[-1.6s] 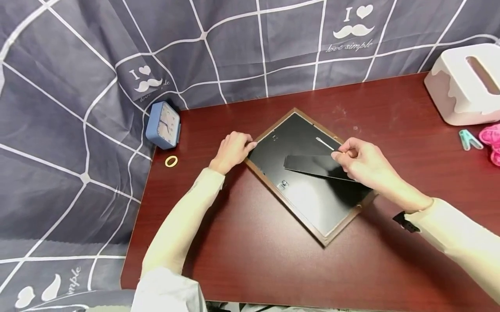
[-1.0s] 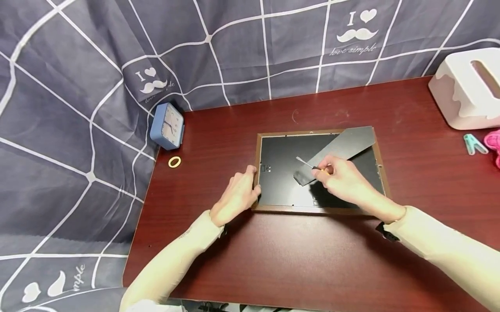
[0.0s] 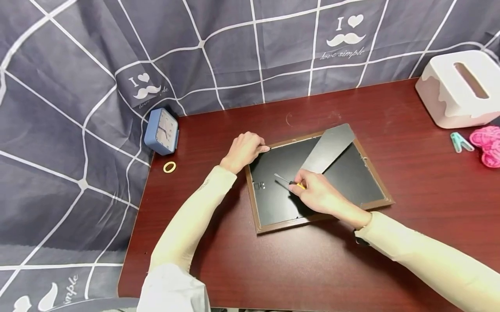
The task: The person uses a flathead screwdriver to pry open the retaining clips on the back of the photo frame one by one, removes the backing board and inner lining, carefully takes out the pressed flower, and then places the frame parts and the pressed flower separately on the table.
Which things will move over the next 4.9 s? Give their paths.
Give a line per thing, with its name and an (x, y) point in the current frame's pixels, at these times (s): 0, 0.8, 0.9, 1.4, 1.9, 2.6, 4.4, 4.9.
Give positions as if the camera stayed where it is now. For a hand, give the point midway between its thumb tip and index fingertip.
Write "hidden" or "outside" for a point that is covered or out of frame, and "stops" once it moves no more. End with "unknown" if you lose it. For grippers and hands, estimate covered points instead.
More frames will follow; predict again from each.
wooden photo frame with white mat: (316, 179) (310, 173) (309, 172) (301, 164) (299, 163) (298, 163) (299, 172) (298, 171)
black backing board with stand: (316, 179) (310, 173) (309, 172) (301, 164) (299, 163) (298, 163) (299, 171) (298, 171)
yellow-handled flathead screwdriver: (295, 184) (296, 202) (298, 204) (300, 207) (301, 207) (300, 206) (425, 177) hidden
left hand: (270, 149) (260, 165) (259, 167) (255, 177) (255, 178) (255, 177) (257, 190) (256, 193)
right hand: (295, 187) (298, 205) (299, 207) (303, 213) (305, 214) (304, 212) (422, 177) unknown

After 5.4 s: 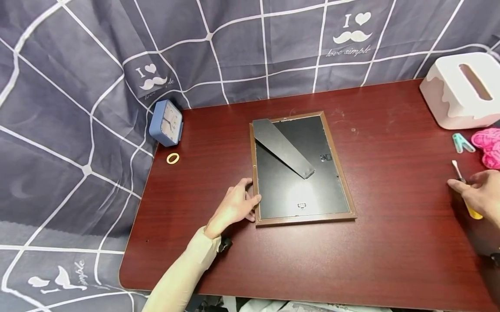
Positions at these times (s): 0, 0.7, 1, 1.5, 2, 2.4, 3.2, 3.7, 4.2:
black backing board with stand: (300, 167) (300, 168) (300, 168) (300, 168) (300, 169) (299, 167) (299, 167) (294, 160) (308, 176)
left hand: (258, 187) (230, 143) (232, 145) (258, 177) (258, 181) stops

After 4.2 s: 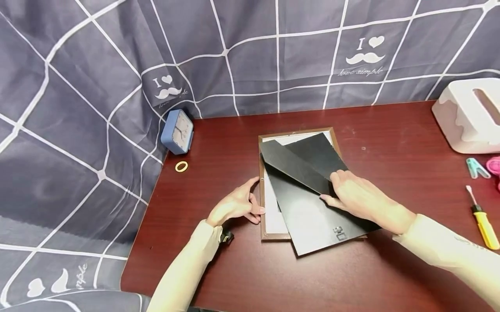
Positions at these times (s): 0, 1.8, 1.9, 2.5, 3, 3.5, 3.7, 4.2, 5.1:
black backing board with stand: (316, 191) hidden hidden (406, 149) stops

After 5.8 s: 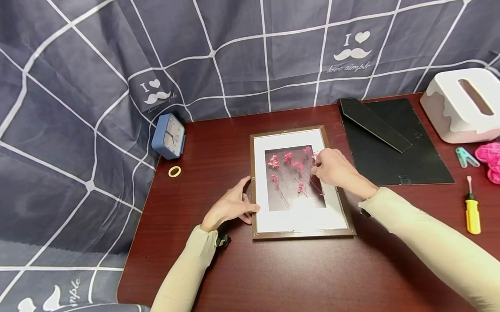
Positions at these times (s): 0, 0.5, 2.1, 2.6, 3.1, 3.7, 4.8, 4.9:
large branched pink flower sprig: (314, 169) (338, 175) hidden (444, 208) stops
pink pressed flower stem: (290, 166) (290, 166) (290, 166) (290, 166) (290, 166) (294, 170) (312, 166) (321, 168)
right hand: (322, 171) (346, 180) unknown

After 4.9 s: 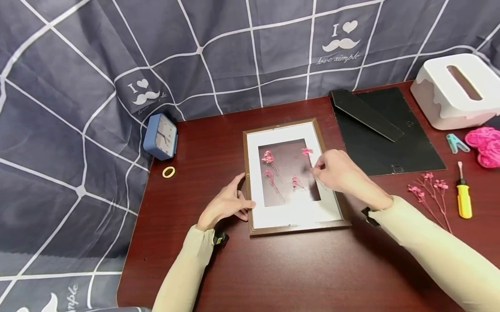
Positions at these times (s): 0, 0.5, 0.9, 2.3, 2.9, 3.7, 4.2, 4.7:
pink pressed flower stem: (310, 161) (361, 179) (394, 188) hidden (400, 189) stops
right hand: (318, 175) (366, 196) (396, 204) (371, 188) (298, 176) (284, 173) (282, 173) (290, 172)

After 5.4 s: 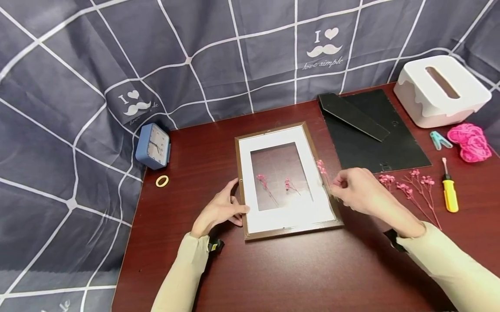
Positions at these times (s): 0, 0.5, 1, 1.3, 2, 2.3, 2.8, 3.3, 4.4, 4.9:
pale pink pressed flower stem: (323, 173) (363, 190) (374, 191) (374, 191) (370, 189) stops
small pink pressed flower stem: (266, 185) (266, 185) (266, 185) (266, 185) (266, 185) (266, 185) (263, 183) (261, 184) (343, 191) (356, 193)
right hand: (336, 191) (373, 209) (385, 210) (385, 211) (321, 188) (286, 194) (272, 194) (271, 195) (353, 211) (366, 210)

